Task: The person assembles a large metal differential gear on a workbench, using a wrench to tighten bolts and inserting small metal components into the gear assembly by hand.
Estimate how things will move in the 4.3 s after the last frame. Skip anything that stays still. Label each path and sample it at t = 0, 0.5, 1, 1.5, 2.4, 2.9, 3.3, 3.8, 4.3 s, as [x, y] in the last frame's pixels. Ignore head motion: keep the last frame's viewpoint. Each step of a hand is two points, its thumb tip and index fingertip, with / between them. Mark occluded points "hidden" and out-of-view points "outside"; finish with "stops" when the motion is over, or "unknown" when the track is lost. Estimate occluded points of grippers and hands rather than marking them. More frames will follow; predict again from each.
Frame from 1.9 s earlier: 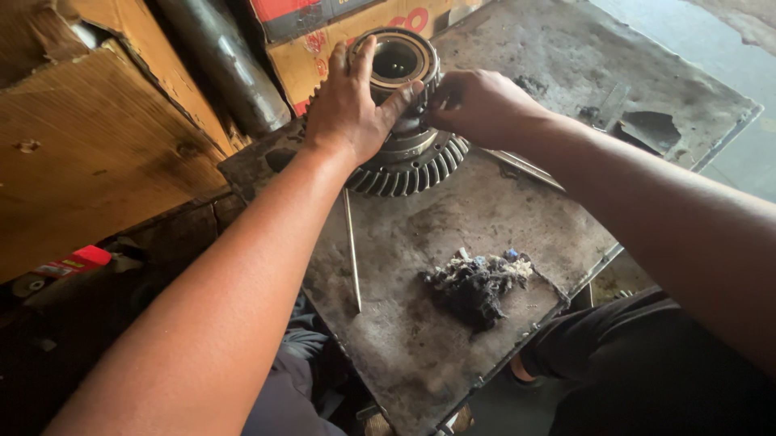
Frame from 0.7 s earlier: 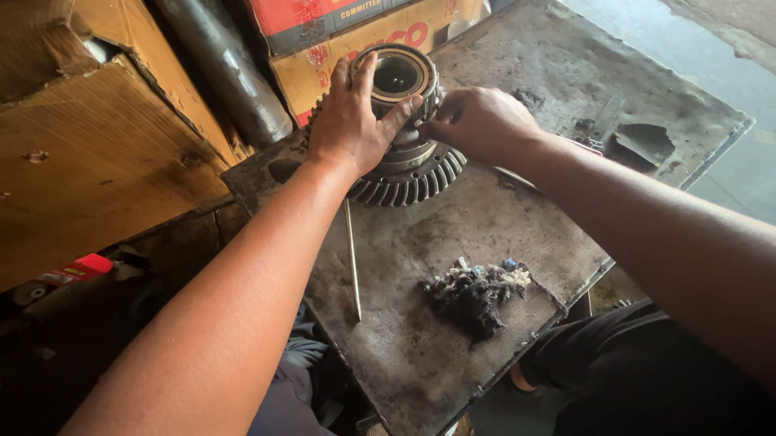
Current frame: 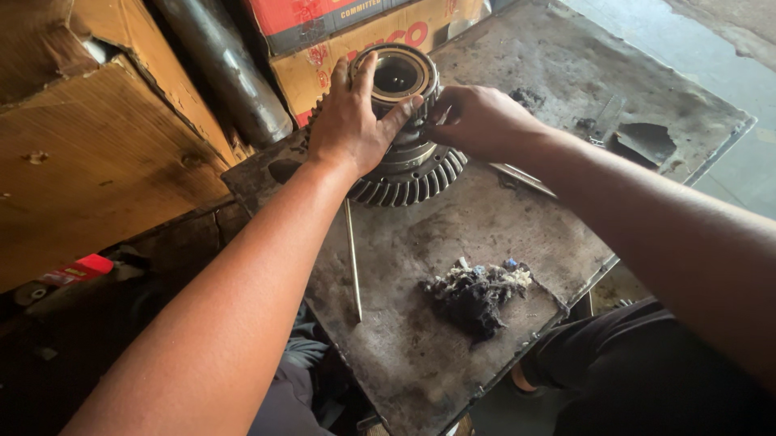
right hand: [424, 134]/[438, 120] [426, 131]/[441, 121] [420, 136]/[445, 134] [420, 125]/[432, 129] [430, 127]/[447, 121] [422, 132]/[444, 131] [420, 131]/[430, 122] [422, 130]/[441, 124] [420, 136]/[439, 127]

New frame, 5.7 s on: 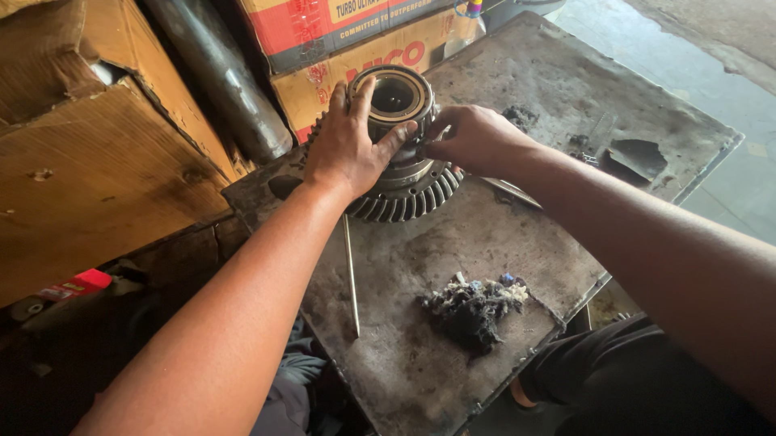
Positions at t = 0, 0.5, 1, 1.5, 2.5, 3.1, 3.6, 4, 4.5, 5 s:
small dark metal bolt: [427, 142] [428, 143] [427, 141] [428, 140] [435, 122] stops
left hand: [412, 130]/[364, 72] [412, 129]/[364, 73] [412, 130]/[364, 74] [412, 130]/[363, 73] [435, 148]/[429, 125] [427, 153]/[426, 129] [433, 151]/[429, 125] [436, 151]/[426, 128] [437, 168]/[428, 122] [433, 157]/[428, 122]
right hand: [424, 150]/[433, 144] [423, 152]/[433, 143] [423, 149]/[434, 141] [428, 152]/[442, 134] [433, 129]/[451, 118] [434, 130]/[436, 114] [440, 130]/[440, 117] [435, 127]/[442, 116] [434, 132]/[438, 119] [436, 125]/[444, 119]

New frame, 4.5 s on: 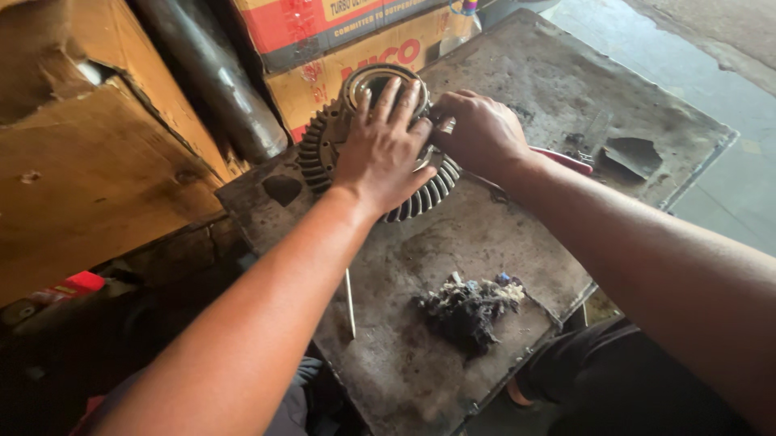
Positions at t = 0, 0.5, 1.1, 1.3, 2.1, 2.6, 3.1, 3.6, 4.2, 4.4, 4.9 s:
left hand: [435, 167]/[425, 121] [430, 156]/[425, 121] [429, 155]/[422, 127] [431, 154]/[423, 128] [431, 154]/[422, 126] [431, 154]/[421, 128] [431, 155]/[422, 129] [433, 154]/[421, 127] [431, 150]/[421, 130] [432, 148]/[426, 124] [438, 138]/[438, 108]
right hand: [431, 131]/[435, 117] [434, 124]/[441, 118] [431, 117]/[428, 118] [430, 120]/[432, 113] [436, 125]/[449, 119] [432, 123]/[436, 113] [436, 126]/[452, 120] [432, 124]/[442, 113] [431, 126]/[440, 115] [437, 115]/[435, 109] [443, 102]/[433, 105]

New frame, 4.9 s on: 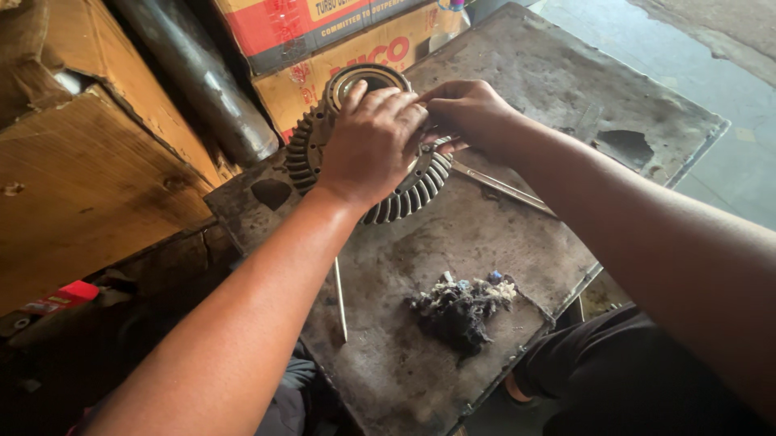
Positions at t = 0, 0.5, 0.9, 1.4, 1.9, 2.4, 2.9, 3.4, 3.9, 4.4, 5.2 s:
small dark metal bolt: [422, 105] [421, 111] [424, 101] [510, 119] hidden hidden hidden hidden hidden hidden hidden
left hand: [422, 138]/[421, 108] [422, 131]/[414, 109] [422, 133]/[408, 93] [399, 126]/[385, 92] [400, 135]/[383, 106] [400, 144]/[380, 116] [401, 150]/[384, 114] [340, 126]/[328, 96] [333, 117]/[310, 108] [334, 67]/[342, 76] [339, 107]/[303, 112]
right hand: [427, 102]/[418, 105] [437, 114]/[422, 108] [432, 106]/[419, 94] [507, 144]/[504, 119] [515, 151]/[501, 128] [539, 152]/[527, 133] [508, 126]/[505, 124] [481, 190]/[480, 188] [479, 113]/[477, 123] [440, 97]/[435, 107] [409, 71]/[406, 88]

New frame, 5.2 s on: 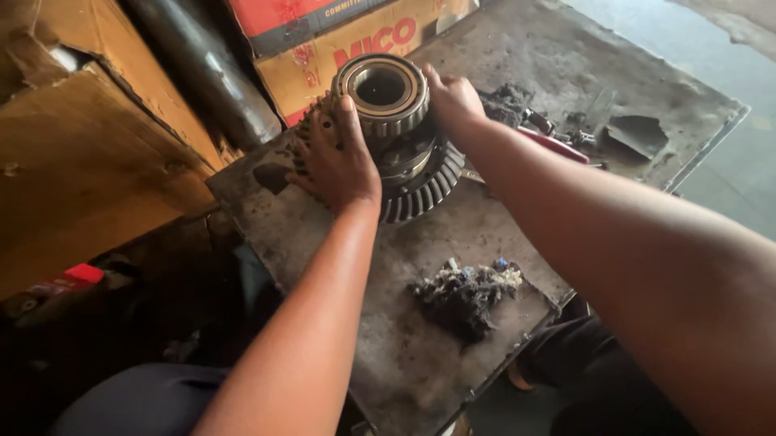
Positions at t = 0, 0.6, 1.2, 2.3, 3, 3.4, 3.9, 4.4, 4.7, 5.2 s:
large metal differential gear assembly: [381, 143] [378, 146] [395, 140] [382, 160] stops
silver combination wrench: [474, 177] [474, 177] [474, 177] [528, 184] [542, 202] [515, 205] [441, 127] [448, 133] [443, 124] [455, 129]
left hand: [348, 102]/[309, 106] [338, 110]/[316, 104] [353, 117]/[309, 116] [420, 175]/[421, 148] [419, 170]/[420, 110] [426, 175]/[430, 131] [435, 170]/[424, 132] [432, 167]/[432, 120] [428, 165]/[426, 123] [428, 173]/[433, 126]
right hand: [421, 62]/[417, 80] [429, 82]/[424, 90] [444, 97]/[446, 99] [501, 140]/[496, 138] [476, 156]/[472, 169] [447, 149]/[445, 160] [451, 136]/[449, 139] [483, 176]/[456, 127] [481, 168]/[452, 122] [499, 153]/[476, 119]

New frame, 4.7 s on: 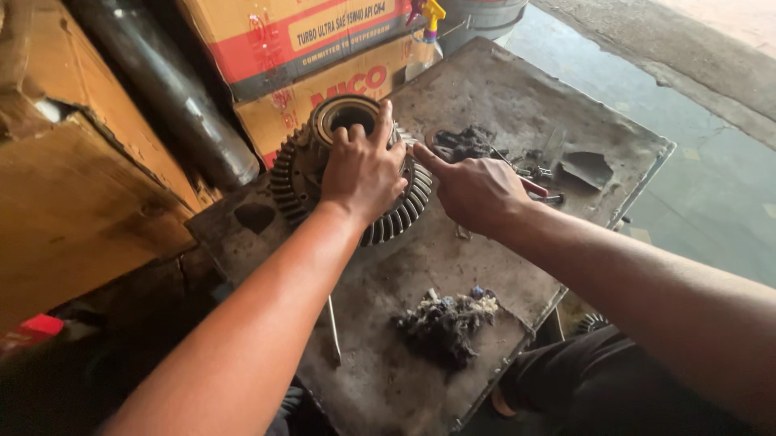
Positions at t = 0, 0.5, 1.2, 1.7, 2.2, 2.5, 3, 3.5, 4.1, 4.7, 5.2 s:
silver combination wrench: [410, 147] [422, 152] [476, 201] [485, 149] [444, 223] [433, 143] [478, 195] [467, 208] [500, 149] [457, 213] [494, 138]
left hand: [399, 184]/[395, 146] [399, 191]/[401, 148] [400, 186]/[405, 142] [398, 182]/[399, 151] [395, 181]/[400, 150] [402, 179]/[406, 141] [402, 179]/[406, 130] [399, 173]/[395, 148] [399, 174]/[396, 150] [389, 165]/[408, 145] [401, 178]/[403, 138]
right hand: [446, 185]/[418, 144] [462, 172]/[440, 142] [430, 164]/[428, 172] [443, 146]/[462, 155] [423, 173]/[416, 188] [436, 148]/[444, 158] [418, 141]/[427, 159] [421, 150]/[418, 156] [434, 140]/[454, 145] [417, 141]/[413, 159] [428, 136]/[445, 142]

